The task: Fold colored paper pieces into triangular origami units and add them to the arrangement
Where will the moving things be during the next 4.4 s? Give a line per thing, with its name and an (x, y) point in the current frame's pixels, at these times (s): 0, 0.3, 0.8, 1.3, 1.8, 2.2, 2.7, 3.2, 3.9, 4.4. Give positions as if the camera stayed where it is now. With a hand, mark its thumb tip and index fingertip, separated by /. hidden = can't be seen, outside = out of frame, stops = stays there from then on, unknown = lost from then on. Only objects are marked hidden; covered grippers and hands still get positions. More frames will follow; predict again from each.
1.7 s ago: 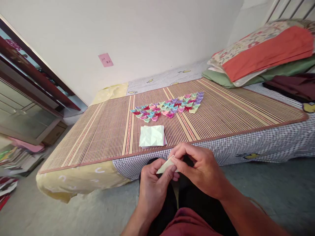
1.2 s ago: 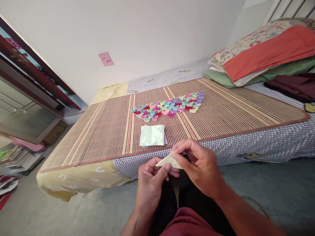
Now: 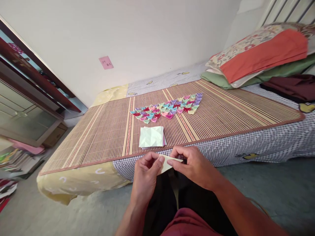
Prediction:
right hand: (169, 159)/(174, 166) (178, 145)/(180, 151) (172, 159)/(166, 158) (171, 159)/(164, 161) (169, 159)/(165, 163) (167, 162)/(158, 159) (168, 155)/(166, 153) (166, 156)/(167, 159) (165, 152)/(168, 158) (167, 146)/(171, 153)

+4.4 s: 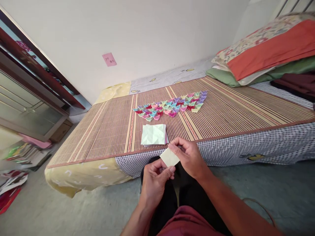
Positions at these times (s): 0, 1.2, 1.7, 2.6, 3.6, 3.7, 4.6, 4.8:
pale yellow origami paper: (170, 157) (169, 169) (168, 163) (168, 164) (163, 158) stops
left hand: (176, 166)/(173, 175) (171, 175)/(166, 181) (166, 164)/(178, 170) (165, 156)/(164, 161) (159, 155)/(160, 151) (159, 157)/(161, 150) (161, 156)/(159, 147) (159, 156)/(151, 141)
right hand: (169, 144)/(173, 152) (176, 151)/(162, 152) (166, 154)/(165, 157) (166, 154)/(172, 162) (169, 156)/(164, 155) (169, 157)/(165, 155) (163, 154)/(169, 162) (164, 154)/(169, 157)

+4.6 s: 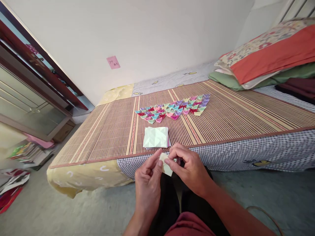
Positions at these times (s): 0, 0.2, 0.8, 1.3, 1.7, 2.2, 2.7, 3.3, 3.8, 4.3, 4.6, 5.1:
pale yellow origami paper: (167, 165) (167, 164) (167, 164) (167, 163) (165, 153) (167, 157) (166, 156) (163, 156) (165, 158) (167, 161) (163, 164) (163, 164)
left hand: (164, 159)/(162, 150) (162, 159)/(153, 144) (164, 158)/(166, 157) (160, 156)/(162, 163) (159, 155)/(160, 163) (167, 159)/(165, 155) (162, 161)/(165, 156) (161, 160)/(160, 160) (163, 160)/(162, 157) (169, 161)/(169, 164) (169, 162)/(171, 168) (161, 157)/(161, 164)
right hand: (166, 158)/(172, 166) (167, 158)/(172, 161) (170, 153)/(171, 160) (165, 154)/(170, 161) (164, 157)/(167, 161) (172, 154)/(173, 162) (173, 155)/(169, 157) (169, 157)/(170, 163) (168, 157)/(171, 159) (170, 153)/(172, 162) (167, 155)/(169, 163) (166, 160)/(173, 170)

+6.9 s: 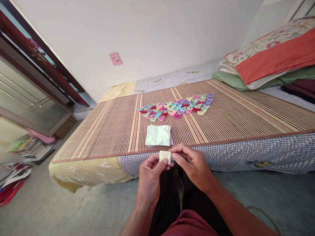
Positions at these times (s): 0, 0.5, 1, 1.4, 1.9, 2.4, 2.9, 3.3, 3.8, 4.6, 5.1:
pale yellow origami paper: (165, 157) (167, 160) (169, 157) (170, 159) (167, 155) (168, 161) (166, 157) (166, 160) (165, 160) (167, 163) (165, 154)
left hand: (171, 158)/(168, 155) (180, 163)/(171, 156) (173, 160)/(171, 170) (172, 160)/(170, 168) (169, 160)/(164, 163) (166, 159)/(165, 155) (162, 159)/(163, 158) (165, 160)/(163, 161) (165, 158)/(163, 161) (167, 158)/(165, 163) (165, 153)/(163, 158)
right hand: (173, 154)/(169, 156) (168, 156)/(169, 161) (169, 152)/(171, 159) (170, 151)/(171, 158) (168, 151)/(168, 159) (167, 151)/(167, 155) (170, 163)/(170, 162) (170, 157)/(171, 162) (167, 157)/(171, 162) (168, 159)/(172, 169) (164, 159)/(168, 160)

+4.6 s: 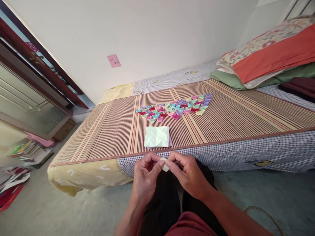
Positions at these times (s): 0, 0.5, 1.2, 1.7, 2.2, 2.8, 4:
pale yellow origami paper: (165, 165) (163, 156) (167, 160) (163, 160) (163, 158) (164, 157) (167, 165)
left hand: (165, 160)/(164, 165) (162, 155)/(161, 160) (163, 161)/(169, 158) (161, 163)/(161, 163) (161, 162)/(163, 161) (164, 159)/(160, 159) (166, 160)/(166, 162)
right hand: (166, 161)/(170, 171) (162, 161)/(166, 162) (172, 160)/(169, 166) (168, 164)/(165, 165) (169, 162)/(168, 167) (168, 159)/(170, 163) (170, 161)/(167, 164)

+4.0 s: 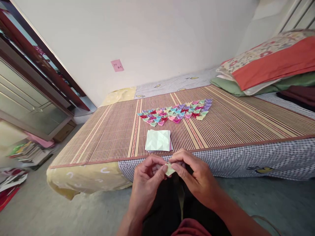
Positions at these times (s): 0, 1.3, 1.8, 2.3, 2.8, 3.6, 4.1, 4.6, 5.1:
pale yellow origami paper: (169, 169) (170, 165) (169, 167) (166, 166) (172, 163) (170, 164) (173, 167) (172, 170) (169, 169)
left hand: (169, 164)/(168, 166) (169, 169)/(176, 170) (168, 166)/(170, 167) (168, 162)/(170, 166) (166, 164)/(169, 163) (165, 162)/(167, 165) (168, 163)/(168, 167) (167, 163)/(167, 167) (165, 162)/(165, 169)
right hand: (172, 165)/(170, 168) (177, 159)/(176, 165) (178, 163)/(169, 162) (174, 164)/(171, 169) (176, 163)/(175, 169) (176, 162)/(174, 168) (176, 165)/(171, 167) (172, 167)/(170, 172) (170, 164)/(169, 173)

